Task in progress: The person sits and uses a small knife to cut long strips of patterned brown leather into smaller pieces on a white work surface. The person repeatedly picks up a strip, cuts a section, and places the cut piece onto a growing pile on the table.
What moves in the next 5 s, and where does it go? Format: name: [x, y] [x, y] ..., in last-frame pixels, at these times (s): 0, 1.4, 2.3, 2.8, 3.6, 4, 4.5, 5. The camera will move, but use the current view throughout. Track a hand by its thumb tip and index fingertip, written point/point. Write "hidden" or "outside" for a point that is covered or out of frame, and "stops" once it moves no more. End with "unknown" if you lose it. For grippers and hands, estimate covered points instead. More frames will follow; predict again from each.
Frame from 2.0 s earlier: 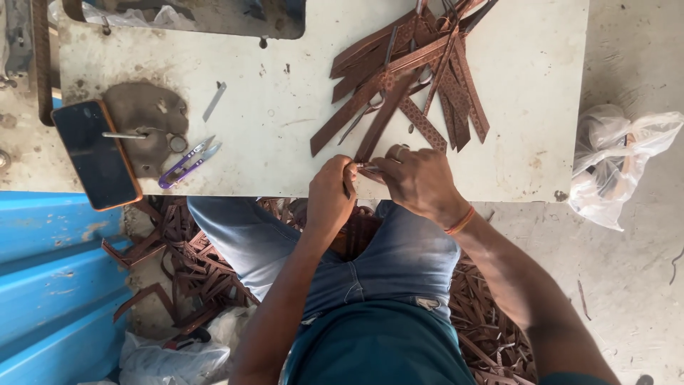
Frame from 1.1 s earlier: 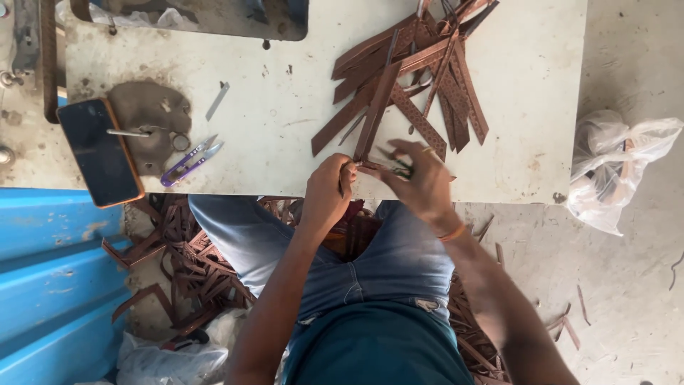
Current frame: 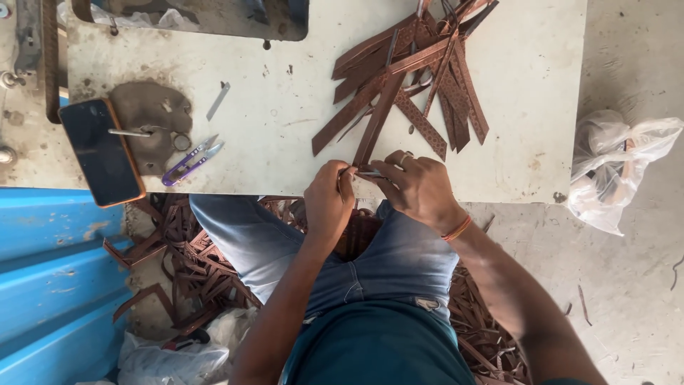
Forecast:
green-handled thread snips: [376, 174] [378, 178] [406, 185] [282, 232] [370, 207] [386, 193] [392, 157] [397, 174]
V-shaped brown leather strap: [370, 137] [379, 143] [414, 149] [209, 314] hidden hidden hidden hidden
V-shaped brown leather strap: [411, 112] [411, 112] [411, 112] [411, 112] [347, 170] [349, 166] [367, 144] [373, 146]
left hand: [350, 169]/[347, 169] [346, 171]/[342, 172] [274, 171]/[282, 168] [338, 220]/[332, 214] [357, 222]/[360, 219] [345, 194]/[341, 182] [361, 182]/[358, 166] [369, 174]/[367, 171]
right hand: [374, 177]/[377, 166] [381, 175]/[383, 160] [394, 191]/[396, 184] [310, 236]/[297, 224] [384, 204]/[380, 193] [374, 196]/[380, 178] [376, 155]/[383, 151] [392, 171]/[397, 161]

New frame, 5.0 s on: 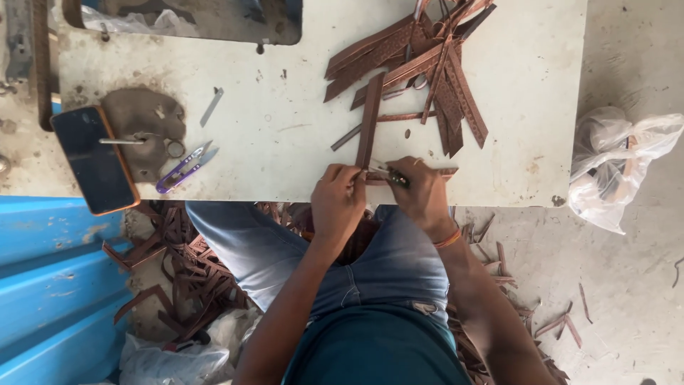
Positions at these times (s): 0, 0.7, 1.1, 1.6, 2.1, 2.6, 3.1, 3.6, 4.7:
V-shaped brown leather strap: [364, 150] [373, 145] [386, 154] [388, 156] [389, 162] [388, 154] [384, 148] [390, 145] [384, 149]
right hand: [386, 173]/[391, 163] [391, 180]/[388, 172] [384, 185]/[382, 179] [388, 187]/[386, 175] [385, 183]/[384, 177] [384, 184]/[385, 174] [381, 183]/[387, 173] [388, 182]/[398, 166] [385, 181]/[392, 180]

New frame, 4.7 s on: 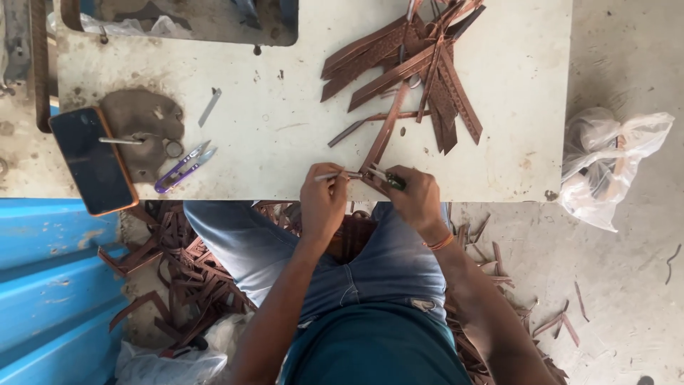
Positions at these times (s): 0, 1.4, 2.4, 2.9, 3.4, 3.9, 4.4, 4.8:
green-handled thread snips: [387, 178] [382, 183] [453, 69] [455, 79] [427, 171] [386, 191] [401, 185] [389, 170]
V-shaped brown leather strap: [377, 149] [368, 149] [164, 298] hidden hidden hidden hidden hidden
V-shaped brown leather strap: hidden hidden hidden [438, 72] [388, 190] [335, 146] [353, 148] [369, 144]
left hand: [344, 173]/[343, 176] [340, 175]/[341, 176] [342, 218]/[338, 220] [356, 218]/[351, 219] [379, 195]/[363, 162] [346, 168]/[342, 172] [348, 176]/[339, 182] [359, 180]/[346, 157]
right hand: [380, 180]/[387, 179] [369, 183]/[381, 167] [439, 79]/[453, 72] [454, 76]/[466, 81] [419, 148]/[420, 147] [386, 194]/[383, 172] [390, 182]/[392, 171] [371, 167]/[376, 162]

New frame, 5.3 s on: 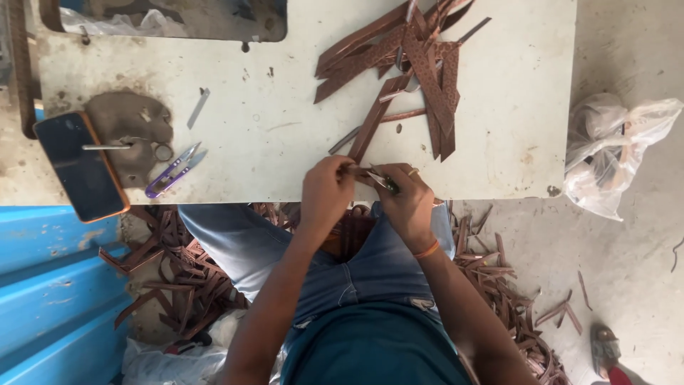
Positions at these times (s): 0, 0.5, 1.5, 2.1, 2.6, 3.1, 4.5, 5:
green-handled thread snips: [383, 180] [377, 179] [365, 170] hidden hidden [369, 185] stops
V-shaped brown leather strap: [362, 141] [359, 141] [358, 139] [326, 149] [317, 150] [345, 153] [355, 196] [349, 182]
pile of brown leather straps: [413, 53] [413, 53] [413, 53] [442, 36] [433, 81] [433, 81] hidden hidden
left hand: [353, 170]/[352, 163] [349, 167]/[350, 165] [347, 169]/[349, 167] [321, 170]/[323, 168] [315, 168]/[315, 167] [332, 173]/[331, 170] unknown
right hand: [375, 179]/[380, 167] [379, 177]/[378, 165] [368, 173]/[369, 172] [443, 60]/[445, 37] [440, 97]/[441, 81] [363, 186]/[358, 167] [356, 179]/[377, 188] [366, 187]/[367, 182]

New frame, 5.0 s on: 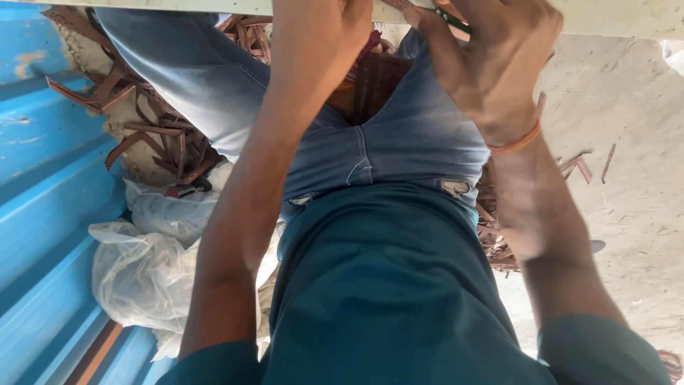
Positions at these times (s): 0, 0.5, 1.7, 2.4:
green-handled thread snips: [449, 16] hidden outside outside
V-shaped brown leather strap: [400, 6] [402, 2] outside outside
left hand: outside/[347, 11] outside outside outside
right hand: [435, 14]/[440, 4] outside outside outside

